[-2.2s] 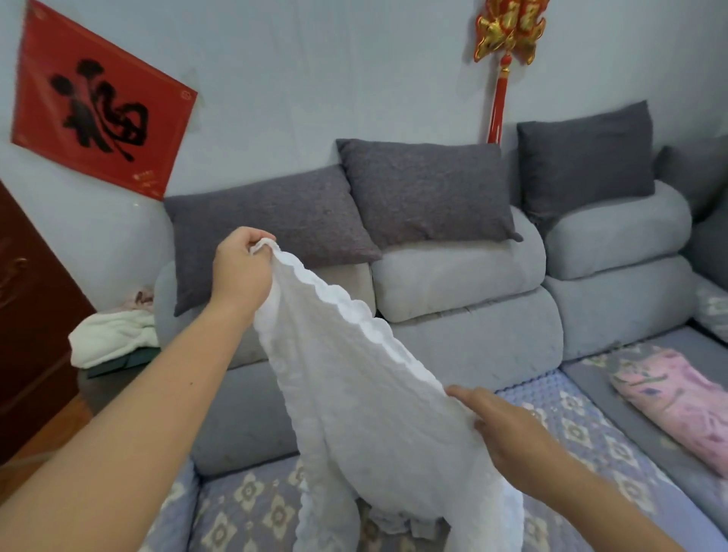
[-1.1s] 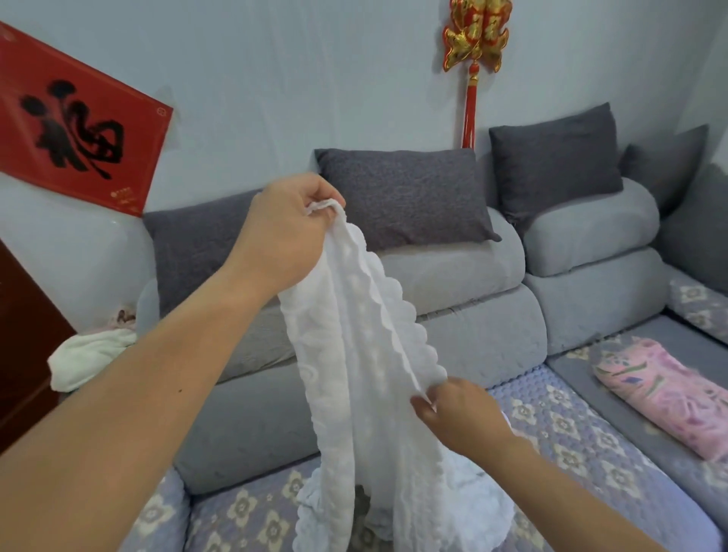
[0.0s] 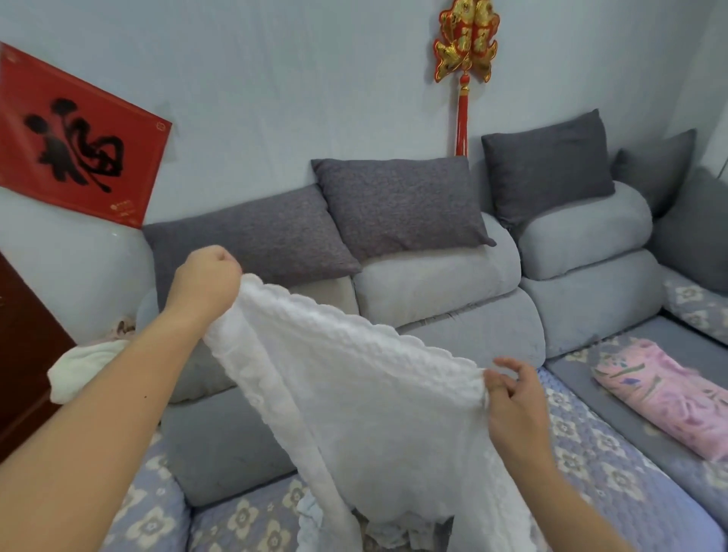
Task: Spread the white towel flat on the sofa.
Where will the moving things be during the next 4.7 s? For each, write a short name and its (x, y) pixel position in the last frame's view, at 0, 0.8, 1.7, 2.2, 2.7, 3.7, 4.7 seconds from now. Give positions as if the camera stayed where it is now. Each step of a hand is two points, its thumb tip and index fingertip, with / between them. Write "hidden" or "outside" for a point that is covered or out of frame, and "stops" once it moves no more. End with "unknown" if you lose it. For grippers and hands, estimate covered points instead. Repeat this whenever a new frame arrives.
white scalloped-edge towel: (375, 415) (394, 461) (511, 393) (480, 417) (506, 436) (649, 475) (546, 494)
left hand: (231, 267)/(243, 273) (368, 342)/(336, 365) (455, 264)/(436, 289) (389, 268)/(379, 301) (343, 371)/(340, 403) (659, 417)/(628, 381) (478, 515)/(467, 504)
right hand: (491, 368)/(489, 361) (459, 461)/(462, 459) (521, 407)/(519, 411) outside/(569, 521) (615, 359)/(609, 358) (636, 412)/(642, 403) (631, 330)/(620, 334)

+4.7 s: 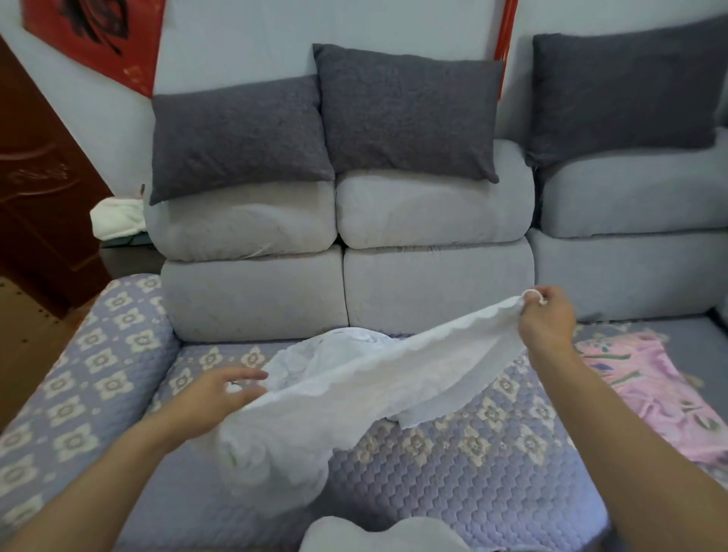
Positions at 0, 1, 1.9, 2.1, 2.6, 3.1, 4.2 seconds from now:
white scalloped-edge towel: (341, 398) (351, 419) (349, 419) (325, 333) (299, 113) (328, 164) (355, 389)
left hand: (266, 389)/(269, 380) (258, 443)/(248, 452) (244, 442)/(248, 431) (210, 295)/(194, 292) outside outside (344, 295)/(339, 295)
right hand: (533, 296)/(525, 297) (497, 361)/(496, 368) (487, 349)/(485, 356) (481, 221)/(480, 228) outside outside (411, 291)/(424, 305)

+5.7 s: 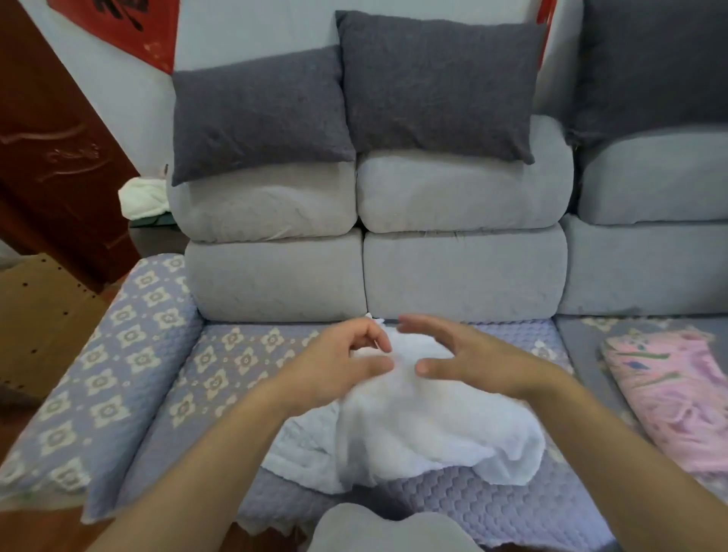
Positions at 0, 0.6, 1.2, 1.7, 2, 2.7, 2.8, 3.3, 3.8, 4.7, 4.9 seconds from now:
white scalloped-edge towel: (409, 427) (429, 393) (429, 402) (423, 398) (426, 403) (414, 393) (413, 393) (412, 401) (410, 415) (407, 391) (404, 392)
left hand: (390, 362)/(385, 353) (417, 394)/(409, 403) (409, 366)/(416, 345) (381, 373)/(415, 359) (407, 386)/(417, 405) (384, 377)/(371, 383) (382, 378)/(370, 386) (389, 356)/(404, 348) (395, 335)/(391, 338) (367, 411)/(373, 424) (383, 406)/(382, 422)
right hand: (411, 362)/(398, 329) (478, 282)/(463, 297) (465, 311)/(453, 323) (463, 300)/(447, 309) (452, 290)/(439, 305) (473, 286)/(458, 292) (476, 292)/(461, 295) (470, 307)/(444, 304) (393, 343)/(399, 337) (440, 258)/(438, 283) (455, 248)/(452, 271)

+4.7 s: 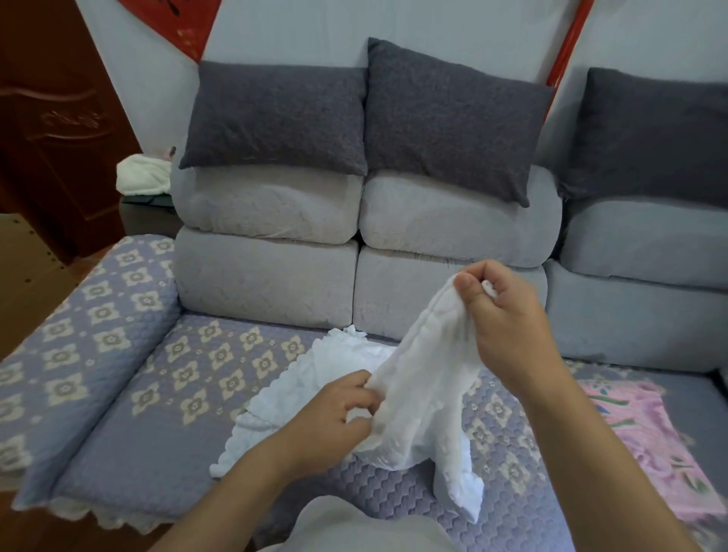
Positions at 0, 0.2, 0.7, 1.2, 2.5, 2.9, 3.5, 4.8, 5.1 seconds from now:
white scalloped-edge towel: (409, 393) (408, 392) (407, 393) (408, 387) (415, 396) (417, 398) (418, 386) (417, 379) (417, 376)
left hand: (364, 410)/(368, 423) (385, 404)/(382, 420) (340, 399)/(362, 385) (339, 393)/(360, 384) (400, 376)/(394, 338) (408, 335)/(403, 314) (361, 375)/(384, 381) (351, 386)/(388, 378) (375, 395)/(385, 413)
right hand: (459, 271)/(456, 293) (473, 265)/(468, 285) (481, 263)/(473, 277) (471, 266)/(467, 286) (440, 273)/(437, 293) (446, 277)/(444, 296) (454, 268)/(450, 288) (468, 263)/(465, 274) (468, 247)/(462, 259)

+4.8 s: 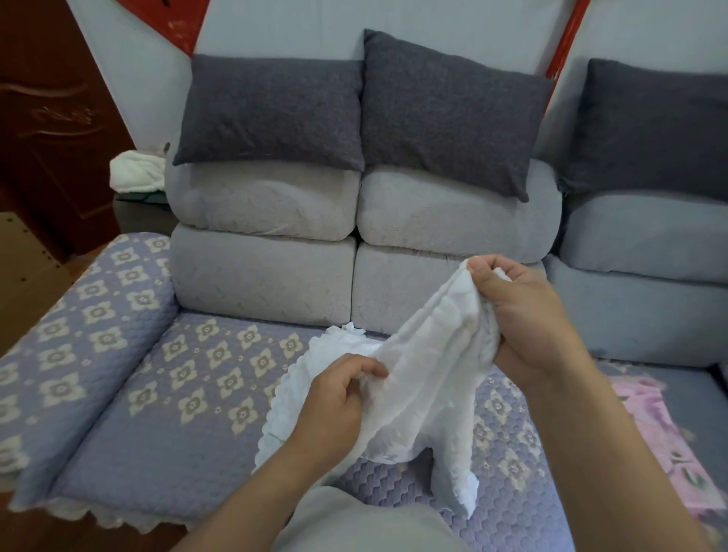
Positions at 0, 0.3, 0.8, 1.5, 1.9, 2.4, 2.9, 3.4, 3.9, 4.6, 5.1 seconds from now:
white scalloped-edge towel: (415, 381) (415, 378) (420, 383) (400, 413) (398, 416) (417, 370) (424, 361) (413, 345) (417, 345) (429, 346) (426, 346)
left hand: (348, 388)/(386, 380) (372, 397)/(383, 416) (360, 374)/(355, 390) (406, 337)/(395, 342) (393, 350)/(383, 339) (374, 342)/(382, 329) (367, 340)/(375, 342) (317, 326)/(329, 322) (329, 389)/(350, 378) (421, 409)/(410, 407) (370, 387)/(355, 424)
right hand: (468, 262)/(465, 274) (467, 245)/(461, 258) (491, 246)/(485, 263) (376, 344)/(367, 305) (399, 326)/(394, 334) (462, 220)/(459, 244) (470, 208)/(464, 232) (468, 192)/(460, 216) (466, 184)/(454, 203) (460, 184)/(449, 204) (515, 172)/(502, 182)

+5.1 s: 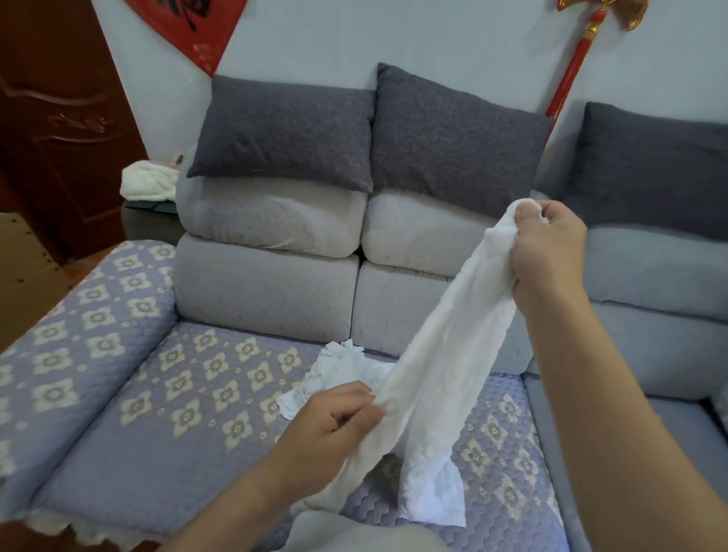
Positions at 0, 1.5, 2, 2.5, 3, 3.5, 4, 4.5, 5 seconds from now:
white scalloped-edge towel: (438, 364) (434, 359) (422, 364) (435, 353) (444, 355) (431, 361) (432, 355) stops
left hand: (383, 402)/(368, 438) (370, 383)/(347, 410) (357, 383)/(387, 366) (411, 384)/(403, 376) (368, 388)/(364, 421) (361, 399)/(357, 405) (354, 381)/(369, 374) (339, 374)/(333, 383) (318, 368)/(339, 373)
right hand: (525, 204)/(512, 213) (530, 198)/(517, 205) (519, 193)/(504, 202) (498, 187)/(483, 203) (549, 192)/(532, 203) (537, 200)/(526, 207) (534, 201)/(520, 204) (539, 204)/(527, 208) (535, 206)/(526, 214)

